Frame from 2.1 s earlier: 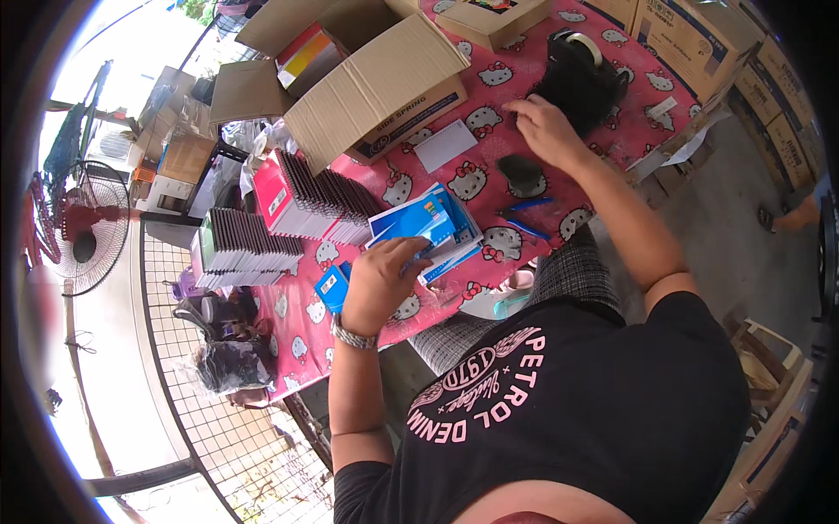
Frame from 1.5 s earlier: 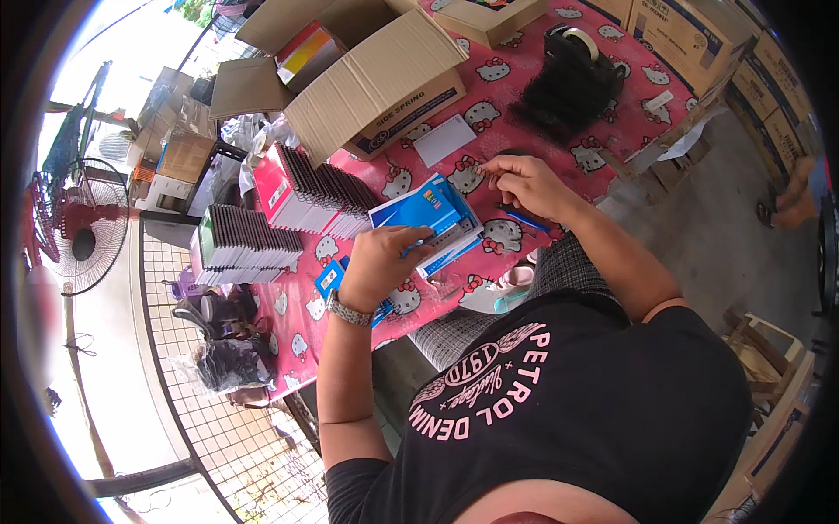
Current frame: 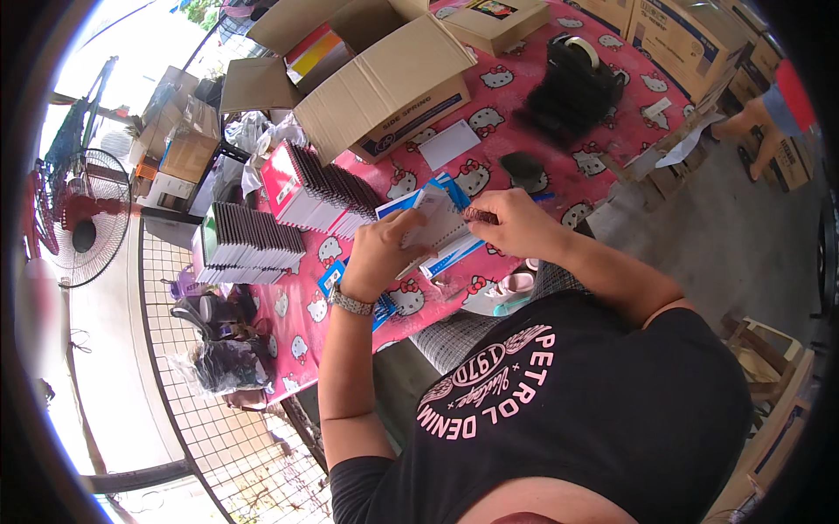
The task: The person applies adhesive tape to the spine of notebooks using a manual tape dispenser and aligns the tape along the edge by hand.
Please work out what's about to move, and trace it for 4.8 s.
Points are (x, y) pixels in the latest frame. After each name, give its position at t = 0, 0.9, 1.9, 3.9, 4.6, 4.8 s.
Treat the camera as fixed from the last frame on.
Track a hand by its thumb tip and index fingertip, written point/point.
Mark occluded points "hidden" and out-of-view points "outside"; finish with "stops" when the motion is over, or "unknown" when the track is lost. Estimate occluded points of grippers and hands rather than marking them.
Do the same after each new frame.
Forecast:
blue notebook: (430, 223) (426, 219) (450, 225) (450, 206) (431, 211) (431, 212)
dark gray stone-like pad: (522, 168) (522, 168) (522, 168) (445, 177) (409, 176) (407, 173)
black spiral coil: (481, 216) (495, 177) (456, 185) (440, 204) (417, 202) (418, 202)
left hand: (434, 252)/(420, 225) (387, 216)/(391, 191) (425, 212)/(431, 191) (437, 220)/(415, 207) (393, 221)/(381, 210) (394, 223)/(384, 212)
right hand: (475, 224)/(469, 213) (478, 188)/(481, 170) (459, 194)/(440, 181) (458, 179)/(448, 186) (420, 175)/(404, 185) (414, 171)/(395, 185)

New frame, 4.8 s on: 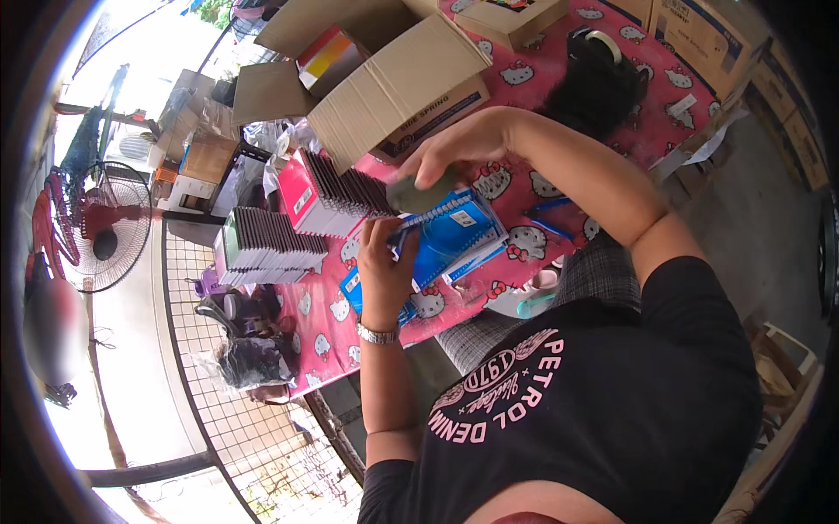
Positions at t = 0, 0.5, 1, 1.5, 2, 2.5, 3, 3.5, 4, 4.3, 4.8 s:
blue notebook: (442, 236) (441, 235) (428, 222) (432, 221) (402, 215) (374, 296) stops
blue notebook: hidden hidden (466, 243) (466, 243) (466, 243) (466, 243) (439, 227) (454, 221) (466, 226) (468, 229) (461, 235)
dark gray stone-like pad: (419, 191) (406, 210) (539, 169) (544, 163) stops
blue-handled pliers: (547, 215) (547, 215) (547, 215) (463, 262) (440, 276) (540, 232) (558, 222) stops
black spiral coil: (435, 212) (429, 215) (420, 192) (426, 201) (401, 209) hidden hidden hidden hidden hidden hidden
black spiral coil: hidden hidden hidden hidden hidden hidden hidden (550, 116) (469, 194) (455, 204) (448, 212)
left hand: (412, 234)/(401, 224) (411, 235)/(397, 224) (393, 231)/(395, 229) (414, 242)/(406, 237) (392, 261)/(387, 256) (350, 281)/(348, 271) (453, 260)/(454, 242) (426, 219)/(418, 199) (454, 209)/(426, 208) (452, 211)/(427, 208) (439, 223)/(428, 203)
right hand: (428, 186)/(411, 197) (416, 214)/(414, 207) (537, 197)/(541, 156) (487, 275)/(470, 218) (467, 296)/(438, 260) (547, 225)/(541, 198) (563, 127)/(563, 121) (547, 110)/(540, 101) (470, 197)/(452, 188) (465, 206)/(446, 200) (457, 222)/(449, 203)

